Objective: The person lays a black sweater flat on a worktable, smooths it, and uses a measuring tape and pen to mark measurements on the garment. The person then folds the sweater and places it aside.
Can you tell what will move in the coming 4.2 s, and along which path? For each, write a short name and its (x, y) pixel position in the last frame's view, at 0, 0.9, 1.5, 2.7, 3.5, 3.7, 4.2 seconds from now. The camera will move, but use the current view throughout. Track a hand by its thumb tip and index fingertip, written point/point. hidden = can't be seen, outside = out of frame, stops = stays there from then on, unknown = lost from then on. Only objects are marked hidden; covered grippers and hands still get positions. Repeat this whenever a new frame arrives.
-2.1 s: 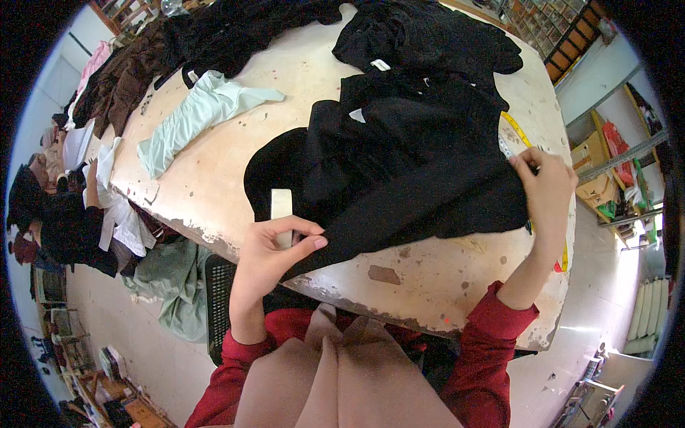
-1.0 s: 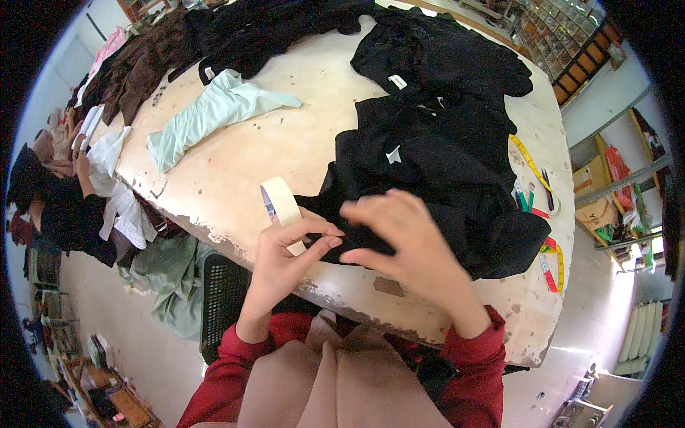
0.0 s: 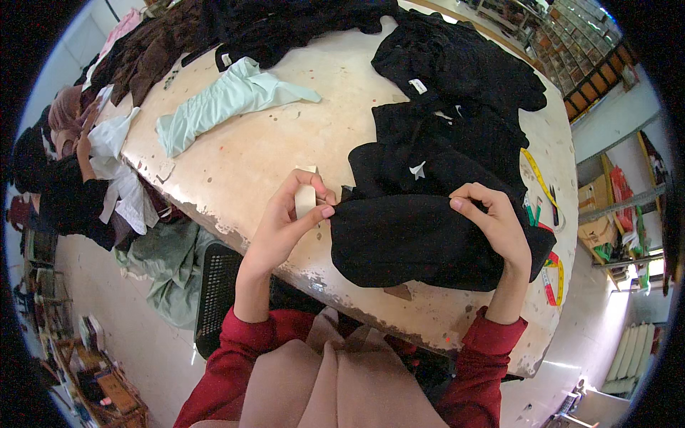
black sleeveless sweater: (433, 203) (464, 200) (439, 215) (405, 264) (415, 283) (415, 284) (400, 282)
roll of masking tape: (306, 193) (373, 289) hidden (550, 259) stops
left hand: (331, 210)/(324, 187) (362, 315)/(354, 246) (322, 201)/(298, 223) (273, 206)/(272, 182) (235, 251)/(243, 242) (310, 266)/(314, 252) (326, 310)/(330, 304)
right hand: (452, 203)/(452, 203) (402, 302)/(389, 268) (557, 240)/(568, 225) (436, 363)/(475, 325) (515, 354)/(516, 332) (435, 351)/(449, 314) (357, 206)/(374, 215)

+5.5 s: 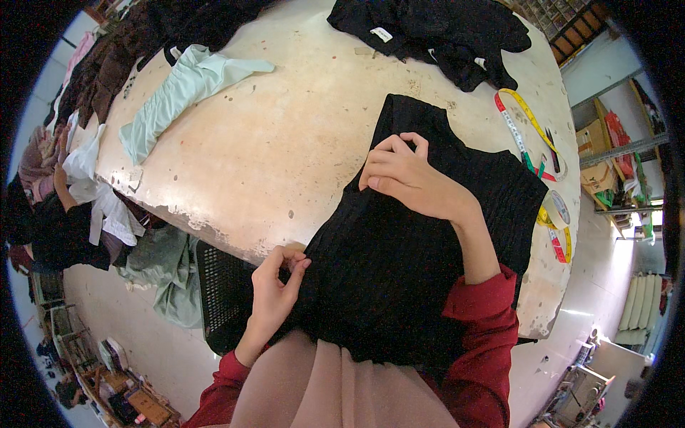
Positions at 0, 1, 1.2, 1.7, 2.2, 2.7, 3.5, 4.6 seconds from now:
black sleeveless sweater: (401, 257) (390, 257) (402, 254) (398, 249) (389, 249) (388, 253) (394, 238) (387, 214)
left hand: (306, 260)/(298, 257) (306, 242)/(301, 216) (358, 254)/(345, 207) (364, 254)/(347, 207) (330, 230)/(313, 202) (332, 237)/(331, 229) (294, 185)/(294, 186) (374, 87)/(382, 99)
right hand: (366, 185)/(363, 186) (383, 155)/(371, 144) (360, 171)/(354, 145) (335, 188)/(335, 179) (336, 196)/(337, 190) (343, 195)/(343, 179) (435, 104)/(440, 109) (447, 106)/(443, 113)

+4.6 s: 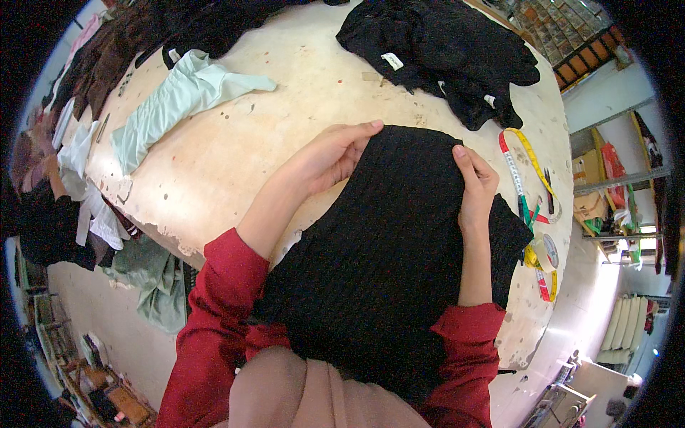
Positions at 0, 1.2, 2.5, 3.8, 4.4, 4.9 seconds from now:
black sleeveless sweater: (380, 257) (399, 260) (402, 257) (409, 282) (389, 274) (393, 278)
left hand: (380, 124)/(386, 137) (378, 168)/(382, 166) (368, 122)/(375, 126) (377, 259)/(393, 215) (410, 197)/(409, 175) (421, 191)/(418, 183)
right hand: (452, 149)/(446, 153) (482, 188)/(482, 179) (475, 198)/(466, 161) (470, 187)/(473, 182) (435, 199)/(440, 189) (441, 195)/(440, 183)

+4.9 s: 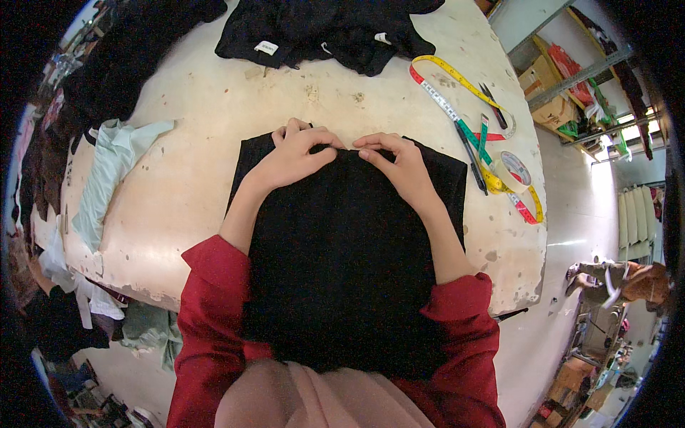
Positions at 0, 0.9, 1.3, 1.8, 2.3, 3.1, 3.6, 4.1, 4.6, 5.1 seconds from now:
black sleeveless sweater: (345, 257) (353, 252) (359, 250) (365, 262) (346, 311) (346, 292) (358, 297) (371, 285) (367, 285) (363, 272)
left hand: (341, 158)/(338, 152) (339, 152)/(336, 152) (352, 129)/(353, 127) (380, 152)/(380, 141) (342, 170)/(361, 120) (392, 209)/(404, 176) (372, 242)/(397, 226) (402, 163)/(395, 143) (389, 141)/(368, 138) (325, 83)/(318, 79)
right hand: (362, 155)/(358, 143) (425, 131)/(429, 137) (420, 136)/(422, 136) (459, 184)/(466, 170) (470, 246)/(482, 215) (440, 274)/(439, 262) (431, 291)/(428, 266) (445, 279)/(452, 269) (447, 291)/(453, 280) (451, 291)/(457, 278)

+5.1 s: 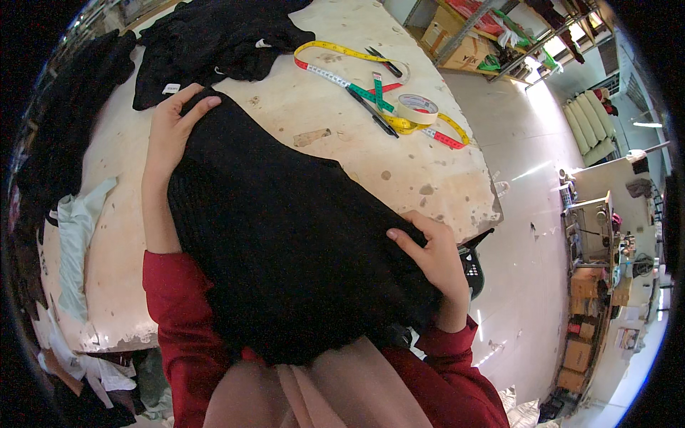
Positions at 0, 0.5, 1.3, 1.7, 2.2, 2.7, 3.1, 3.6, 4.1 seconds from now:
black sleeveless sweater: (294, 241) (314, 253) (334, 248) (339, 243) (321, 244) (297, 242) (285, 246) (274, 252) (278, 245)
left hand: (215, 99)/(211, 99) (329, 165)/(315, 166) (319, 166)/(306, 163) (313, 153)/(305, 151) (339, 173)/(339, 161) (229, 249)/(223, 209) (230, 265)/(208, 228) (226, 242)/(220, 206) (239, 169)/(237, 160)
right hand: (391, 232)/(395, 219) (447, 244)/(454, 222) (492, 259)/(503, 252) (493, 266)/(500, 256) (497, 270)/(496, 269) (394, 243)/(390, 217) (358, 241)/(372, 194) (316, 197)/(304, 166) (260, 153)/(259, 150)

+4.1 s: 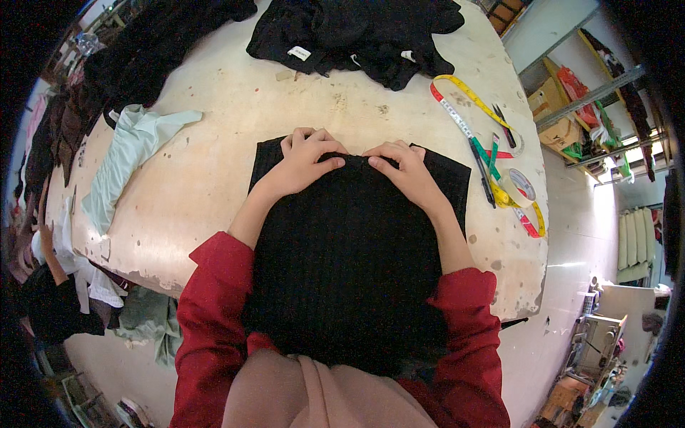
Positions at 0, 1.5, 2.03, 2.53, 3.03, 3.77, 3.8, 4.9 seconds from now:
black sleeveless sweater: (348, 257) (351, 246) (340, 252) (340, 253) (351, 260) hidden hidden (354, 206)
left hand: (340, 166)/(339, 156) (272, 98)/(261, 96) (287, 275)/(271, 230) (277, 287)/(247, 227) (243, 203)/(250, 186) unknown
right hand: (370, 162)/(367, 157) (469, 114)/(476, 108) (408, 280)/(424, 243) (426, 280)/(445, 244) (472, 215)/(480, 193) unknown

